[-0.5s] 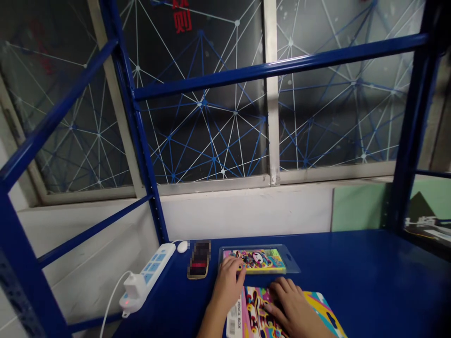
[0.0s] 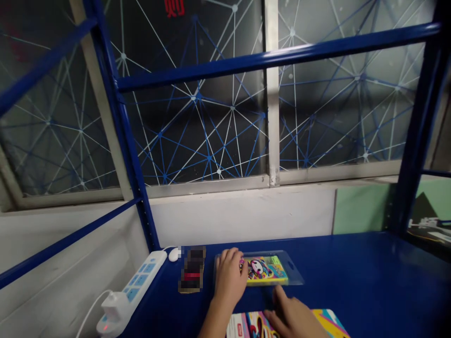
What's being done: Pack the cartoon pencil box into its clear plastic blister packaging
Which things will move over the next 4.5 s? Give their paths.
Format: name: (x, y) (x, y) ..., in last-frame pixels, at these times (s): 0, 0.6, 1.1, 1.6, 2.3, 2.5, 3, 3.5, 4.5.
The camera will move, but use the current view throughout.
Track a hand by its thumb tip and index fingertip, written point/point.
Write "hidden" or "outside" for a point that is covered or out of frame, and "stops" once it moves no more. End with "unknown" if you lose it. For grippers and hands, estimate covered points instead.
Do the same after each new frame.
cartoon pencil box: (254, 270) (257, 286) (256, 286) (255, 288) (259, 289) (261, 291) stops
printed cartoon backing card: (285, 328) (324, 283) (330, 282) (346, 284) (348, 287) (353, 290) (362, 292) (361, 293) (354, 290)
clear plastic blister tray: (259, 269) (258, 285) (258, 287) (259, 287) (264, 290) stops
left hand: (244, 263)/(246, 257) (257, 283)/(256, 265) (261, 288)/(256, 268) (263, 294)/(256, 268) (275, 311)/(263, 272) (274, 311)/(266, 274) (275, 316)/(266, 274) unknown
right hand: (269, 309)/(273, 307) (301, 258)/(310, 267) (287, 262)/(290, 267) (296, 260)/(301, 267) (288, 260)/(300, 271) (291, 266)/(302, 275) (301, 270)/(297, 276) (300, 270)/(300, 276) (294, 265)/(298, 273)

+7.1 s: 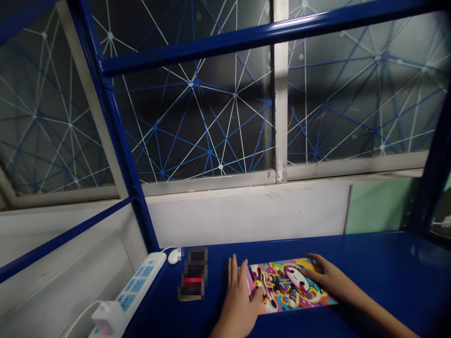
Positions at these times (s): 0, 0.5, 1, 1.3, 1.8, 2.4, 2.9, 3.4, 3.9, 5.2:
cartoon pencil box: hidden hidden (270, 269) (276, 271) (281, 289) (284, 282) (281, 274) (282, 280) (286, 292) hidden
printed cartoon backing card: (290, 284) (287, 277) (281, 278) (282, 277) (285, 309) (286, 268) (287, 259) (286, 269) (287, 278) (295, 283)
clear plastic blister tray: hidden hidden (275, 272) (280, 270) (285, 293) (287, 279) (284, 272) (286, 279) hidden hidden
left hand: (257, 290)/(245, 262) (246, 272)/(235, 250) (231, 259)/(232, 258) (243, 271)/(238, 253) (255, 313)/(254, 265) (260, 307)/(257, 262) (254, 282)/(238, 254) (243, 265)/(251, 275) (261, 297)/(250, 266) (261, 322)/(247, 265)
right hand: (303, 267)/(306, 257) (314, 259)/(317, 253) (313, 270)/(321, 277) (326, 264)/(323, 277) (321, 309)/(299, 265) (314, 269)/(305, 254) (326, 278)/(318, 263) (324, 285)/(307, 258) (329, 293)/(307, 259) (286, 306)/(268, 279)

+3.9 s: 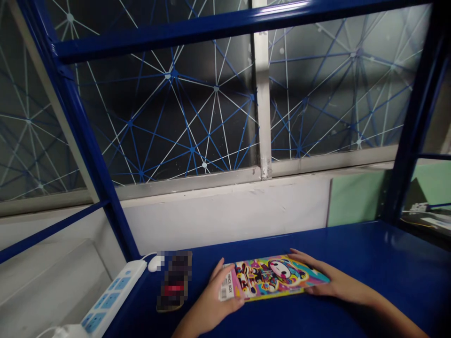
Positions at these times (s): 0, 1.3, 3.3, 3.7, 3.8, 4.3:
cartoon pencil box: (269, 292) hidden (253, 281) (252, 278) (247, 280) (252, 281)
printed cartoon backing card: (269, 278) (277, 280) hidden (269, 312) stops
left hand: (242, 301)/(233, 267) (242, 328)/(230, 267) (227, 276)/(231, 270) (226, 280)/(231, 273) (230, 285)/(232, 272) (236, 294)/(235, 267)
right hand: (310, 288)/(290, 255) (269, 306)/(251, 279) unknown

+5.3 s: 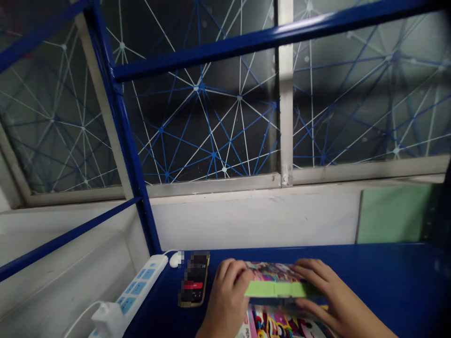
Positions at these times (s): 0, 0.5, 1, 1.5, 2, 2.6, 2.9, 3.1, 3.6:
cartoon pencil box: (276, 283) (288, 324) outside outside outside outside outside outside outside

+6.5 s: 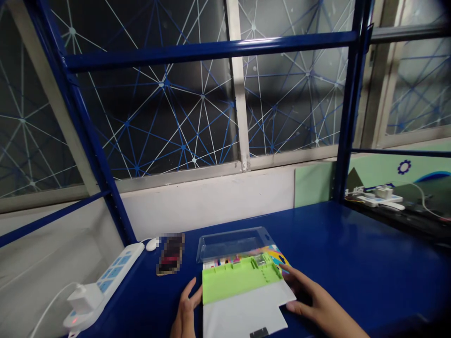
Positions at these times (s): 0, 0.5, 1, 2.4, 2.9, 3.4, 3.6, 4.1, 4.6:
cartoon pencil box: (244, 286) (244, 281) (238, 226) (230, 236) (233, 238) (225, 246) stops
printed cartoon backing card: (244, 257) (244, 257) (244, 257) hidden (248, 249) (262, 226) (264, 213) (268, 213) (264, 214)
clear plastic blister tray: (235, 243) (235, 243) (235, 243) (235, 243) (239, 239) (230, 247) (227, 252) stops
right hand: (290, 304)/(283, 269) (280, 291)/(279, 273) (268, 236)/(270, 229) unknown

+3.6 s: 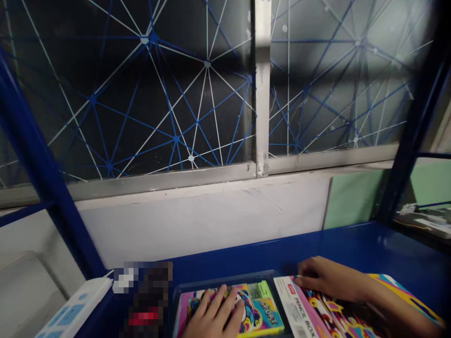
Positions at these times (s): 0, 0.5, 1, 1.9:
printed cartoon backing card: (352, 309) (342, 289) (332, 291) (332, 286)
right hand: (296, 284)/(306, 295) (293, 276)/(302, 286) (279, 277)/(284, 287) (276, 273)/(279, 280)

